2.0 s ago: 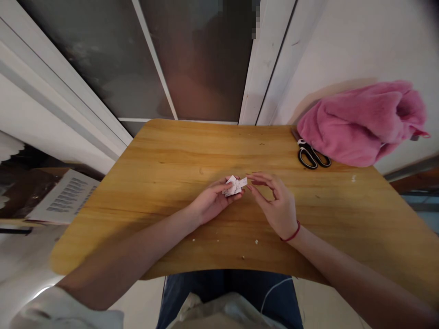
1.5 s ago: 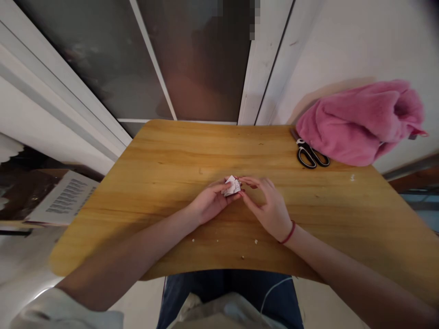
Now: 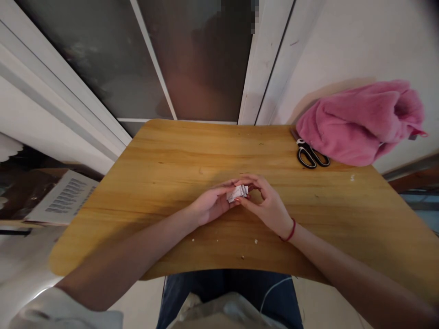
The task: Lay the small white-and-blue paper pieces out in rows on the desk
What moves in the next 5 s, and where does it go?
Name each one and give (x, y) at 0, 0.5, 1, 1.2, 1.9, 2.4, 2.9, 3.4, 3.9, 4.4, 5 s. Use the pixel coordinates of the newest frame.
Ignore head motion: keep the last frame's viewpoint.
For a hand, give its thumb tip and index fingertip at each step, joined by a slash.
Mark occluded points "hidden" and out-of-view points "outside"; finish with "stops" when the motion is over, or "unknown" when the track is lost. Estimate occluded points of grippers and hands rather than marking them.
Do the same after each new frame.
stack of small white-and-blue paper pieces: (237, 193) (240, 194) (241, 197) (241, 197) (238, 192) (239, 193) (239, 188) (242, 183) (237, 192) (242, 184) (240, 190)
right hand: (238, 198)/(239, 181) (236, 202)/(234, 183) (236, 203)/(232, 184) (235, 203)/(232, 184) (241, 196)/(242, 173) (240, 197)/(240, 181) (247, 191)/(249, 172) (257, 184)/(260, 171) (243, 195)/(247, 174) (256, 183)/(262, 168) (249, 189)/(254, 171)

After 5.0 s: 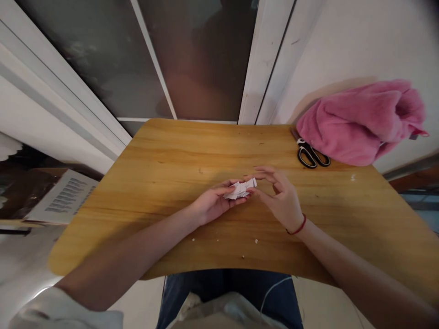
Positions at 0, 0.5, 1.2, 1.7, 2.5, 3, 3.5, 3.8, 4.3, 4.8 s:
stack of small white-and-blue paper pieces: (241, 189) (239, 194) (241, 194) (241, 195) (242, 193) (243, 194) (246, 197) (246, 197) (246, 198) (243, 194)
left hand: (237, 188)/(243, 181) (236, 186)/(246, 186) (240, 189)/(244, 183) (242, 190)/(245, 181) (240, 189)/(244, 182) (243, 192)/(246, 182) (245, 195)/(248, 183) (246, 196)/(248, 183) (247, 197)/(248, 183) (244, 193)/(246, 181)
right hand: (249, 188)/(254, 171) (245, 191)/(251, 175) (239, 198)/(239, 185) (233, 207)/(235, 185) (238, 198)/(236, 185) (236, 202)/(234, 185) (236, 203)/(233, 189) (234, 204)/(233, 192) (235, 203)/(234, 191) (236, 202)/(234, 186)

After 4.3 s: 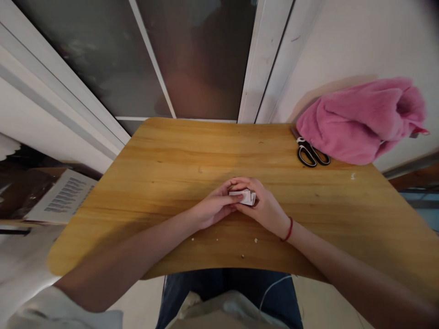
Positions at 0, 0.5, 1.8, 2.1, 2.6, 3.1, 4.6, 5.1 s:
stack of small white-and-blue paper pieces: (245, 197) (242, 194) (240, 190) (242, 188) (239, 184) (241, 185) (242, 183) (240, 188)
left hand: (246, 196)/(247, 182) (243, 192)/(245, 181) (238, 189)/(240, 179) (237, 188)/(240, 180) (231, 183)/(233, 176) (234, 187)/(241, 180) (232, 183)/(239, 179) (233, 185)/(240, 182)
right hand: (235, 202)/(233, 190) (235, 202)/(234, 186) (242, 195)/(242, 174) (244, 193)/(245, 171) (247, 188)/(249, 176) (251, 185)/(252, 174) (254, 182)/(261, 163) (247, 187)/(251, 168)

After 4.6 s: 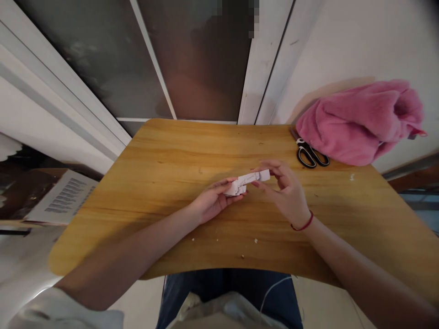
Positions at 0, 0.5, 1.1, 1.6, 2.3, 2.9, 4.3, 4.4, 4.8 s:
stack of small white-and-blue paper pieces: (242, 184) (240, 188) (236, 191) (241, 193) (241, 191) (238, 186) (239, 182) (239, 185) (238, 187)
right hand: (254, 183)/(260, 164) (247, 187)/(251, 169) (238, 195)/(239, 178) (234, 202)/(235, 180) (239, 197)/(239, 176) (245, 190)/(245, 172) (253, 184)/(251, 178) (250, 187)/(248, 181) (248, 190)/(245, 184)

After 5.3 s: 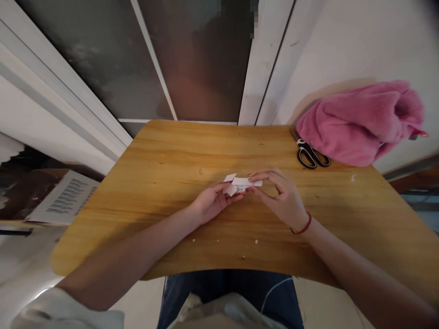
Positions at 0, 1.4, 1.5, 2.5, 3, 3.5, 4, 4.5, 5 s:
stack of small white-and-blue paper pieces: (239, 186) (239, 190) (239, 189) (240, 187) (237, 190) (218, 171) (215, 166) (218, 168) (219, 171)
single small white paper piece: (230, 177) (232, 176) (232, 176) (232, 176) (232, 176) (231, 177) (230, 186) (231, 188) (232, 190)
left hand: (231, 183)/(239, 180) (235, 185)/(241, 182) (235, 186)/(240, 181) (235, 186)/(238, 180) (234, 181)/(242, 183) (215, 170)/(215, 166) (212, 164)/(213, 159) (214, 166)/(215, 161) (217, 168)/(217, 164)
right hand: (252, 187)/(251, 182) (246, 193)/(244, 186) (249, 191)/(247, 187) (248, 191)/(248, 180) (238, 199)/(236, 183) (238, 186)/(230, 175) (234, 189)/(229, 177) (233, 191)/(230, 178) (232, 194)/(229, 183)

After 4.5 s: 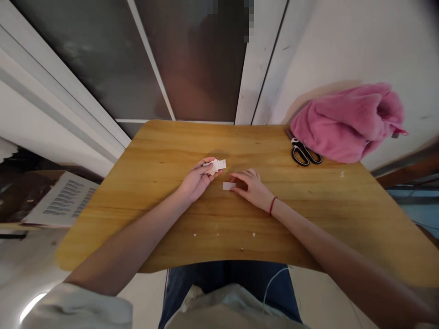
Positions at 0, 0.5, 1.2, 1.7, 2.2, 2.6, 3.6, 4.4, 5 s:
stack of small white-and-blue paper pieces: (216, 166) (217, 169) (231, 183) (240, 187) (240, 187) (238, 186) (236, 183) (233, 181) (230, 182)
left hand: (213, 164)/(213, 160) (215, 166)/(215, 162) (228, 177)/(231, 175) (235, 184)/(237, 179) (238, 183)/(240, 179) (235, 182)/(237, 177) (232, 178)/(234, 175) (228, 184)/(235, 173) (227, 182)/(229, 180)
right hand: (231, 188)/(228, 176) (230, 191)/(227, 180) (239, 177)/(239, 168) (290, 314)/(285, 315) (282, 268)/(275, 252) (282, 267)/(276, 261) (298, 293)/(289, 299) (235, 186)/(233, 181) (237, 184)/(235, 179)

